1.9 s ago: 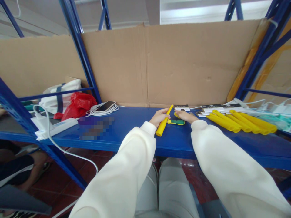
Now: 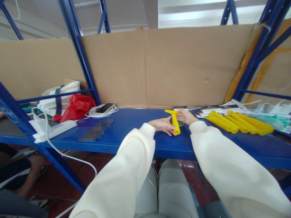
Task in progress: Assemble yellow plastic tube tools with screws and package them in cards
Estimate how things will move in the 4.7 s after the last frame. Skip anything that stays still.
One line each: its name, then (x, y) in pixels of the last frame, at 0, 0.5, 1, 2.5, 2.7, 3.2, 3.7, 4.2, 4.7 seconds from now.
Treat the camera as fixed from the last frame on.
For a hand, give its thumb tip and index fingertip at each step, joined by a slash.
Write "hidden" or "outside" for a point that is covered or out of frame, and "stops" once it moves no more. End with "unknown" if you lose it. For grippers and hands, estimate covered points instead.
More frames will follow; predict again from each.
yellow T-shaped scraper handle: (175, 121) (173, 114) (171, 114) (169, 110) (169, 111) (168, 114) stops
yellow T-shaped scraper handle: (217, 122) (217, 122) (217, 122) (217, 122) (217, 122) (217, 122) (217, 122) (225, 125) (203, 110)
black and white packaging card: hidden hidden hidden hidden hidden (203, 113) (203, 113) (202, 115) (198, 102)
left hand: (179, 130)/(176, 117) (177, 118)/(175, 110) (173, 114)/(175, 113) (170, 118)/(171, 110) (170, 120)/(172, 116) (159, 116)/(163, 112) stops
right hand: (176, 112)/(175, 111) (175, 108)/(174, 108) (185, 108)/(186, 107) (184, 109)/(183, 108) (183, 110)/(183, 108) unknown

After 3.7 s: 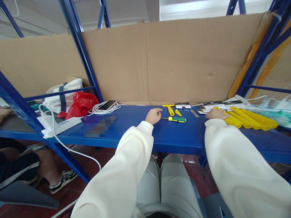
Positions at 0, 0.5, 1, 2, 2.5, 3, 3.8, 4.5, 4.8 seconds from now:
yellow T-shaped scraper handle: (228, 120) (228, 120) (206, 105) (174, 101) (172, 101) (173, 110) (168, 107) (155, 107) (157, 112)
black and white packaging card: (205, 111) (204, 111) (201, 98) (169, 98) (170, 96) (164, 97) (164, 104) (174, 102) (184, 104)
left hand: (159, 113)/(163, 111) (159, 113)/(163, 111) (160, 113)/(164, 110) (165, 103)/(162, 96) (172, 104)/(173, 101) (163, 99)/(166, 100) (153, 98)/(160, 97) (152, 104)/(151, 103) (157, 108)/(154, 104)
right hand: (206, 112)/(205, 110) (209, 115)/(208, 111) (204, 103)/(204, 99) (175, 102)/(175, 93) (172, 103)/(175, 94) (168, 103)/(169, 99) (169, 100)/(173, 104) (178, 95)/(182, 100) (189, 100)/(193, 100)

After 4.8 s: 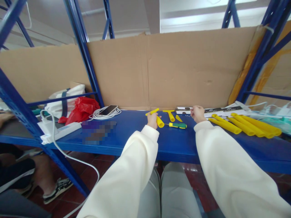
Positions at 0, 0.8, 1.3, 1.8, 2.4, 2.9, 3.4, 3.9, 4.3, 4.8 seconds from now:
yellow T-shaped scraper handle: (157, 119) (163, 121) (157, 123) (156, 126) stops
green and yellow screwdriver: (178, 125) (178, 125) (178, 125) (177, 123) (179, 118) stops
left hand: (158, 114)/(155, 109) (165, 115)/(165, 112) (159, 115)/(161, 117) (160, 119)/(162, 121) (161, 122)/(162, 122) stops
right hand: (190, 106)/(193, 106) (183, 110)/(184, 108) (179, 112)/(181, 115) (179, 125)/(176, 122) (179, 120)/(178, 116) (179, 120)/(178, 116) stops

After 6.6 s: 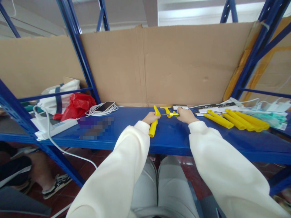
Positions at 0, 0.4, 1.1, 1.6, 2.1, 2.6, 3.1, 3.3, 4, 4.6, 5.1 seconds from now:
green and yellow screwdriver: (176, 114) (176, 115) (176, 114) (176, 115) (175, 116) (175, 116) (175, 116) (175, 115) (175, 116) (176, 116) (173, 120)
right hand: (178, 116)/(177, 112) (179, 116)/(177, 112) (178, 117)/(176, 114) (178, 118)/(176, 115) (178, 118)/(176, 115) (177, 120)/(176, 115) (177, 119)/(176, 115) (177, 118)/(176, 115) (177, 119)/(175, 115) (178, 119)/(174, 116) (174, 121)/(171, 120)

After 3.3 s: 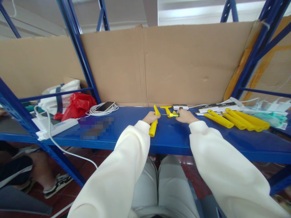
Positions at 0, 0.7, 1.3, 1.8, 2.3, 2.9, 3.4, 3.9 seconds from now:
left hand: (160, 118)/(159, 118) (159, 118)/(159, 118) (159, 118)/(159, 119) (160, 117)/(161, 117) (165, 118)/(165, 118) (165, 118)/(165, 118) (165, 120)/(165, 119) (161, 118)/(162, 118)
right hand: (178, 118)/(176, 115) (177, 119)/(175, 115) (178, 118)/(174, 115) (174, 121)/(171, 120) (168, 113)/(167, 114) (168, 113)/(168, 115) (168, 114)/(169, 115) (176, 109)/(175, 110)

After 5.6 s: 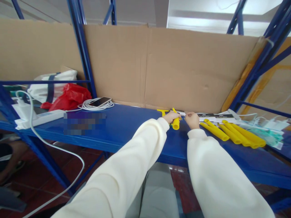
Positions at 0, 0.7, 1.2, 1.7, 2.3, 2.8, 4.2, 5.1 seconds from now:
yellow T-shaped scraper handle: (176, 121) (147, 125) (148, 124) (148, 125) (148, 125) (148, 125) (150, 125) (151, 124)
green and yellow screwdriver: hidden (170, 124) (172, 117) stops
left hand: (183, 117)/(182, 116) (151, 119)/(148, 112) (152, 119)/(150, 112) (155, 121)/(153, 112) (154, 120)/(153, 112) (153, 120)/(152, 112) (153, 122)/(154, 113) (154, 122)/(155, 113)
right hand: (187, 115)/(184, 115) (170, 128)/(167, 124) (173, 120)/(171, 116) (172, 119)/(170, 115) (172, 119)/(170, 116) (172, 119)/(171, 116) (173, 121)/(172, 117) (173, 122)/(173, 118)

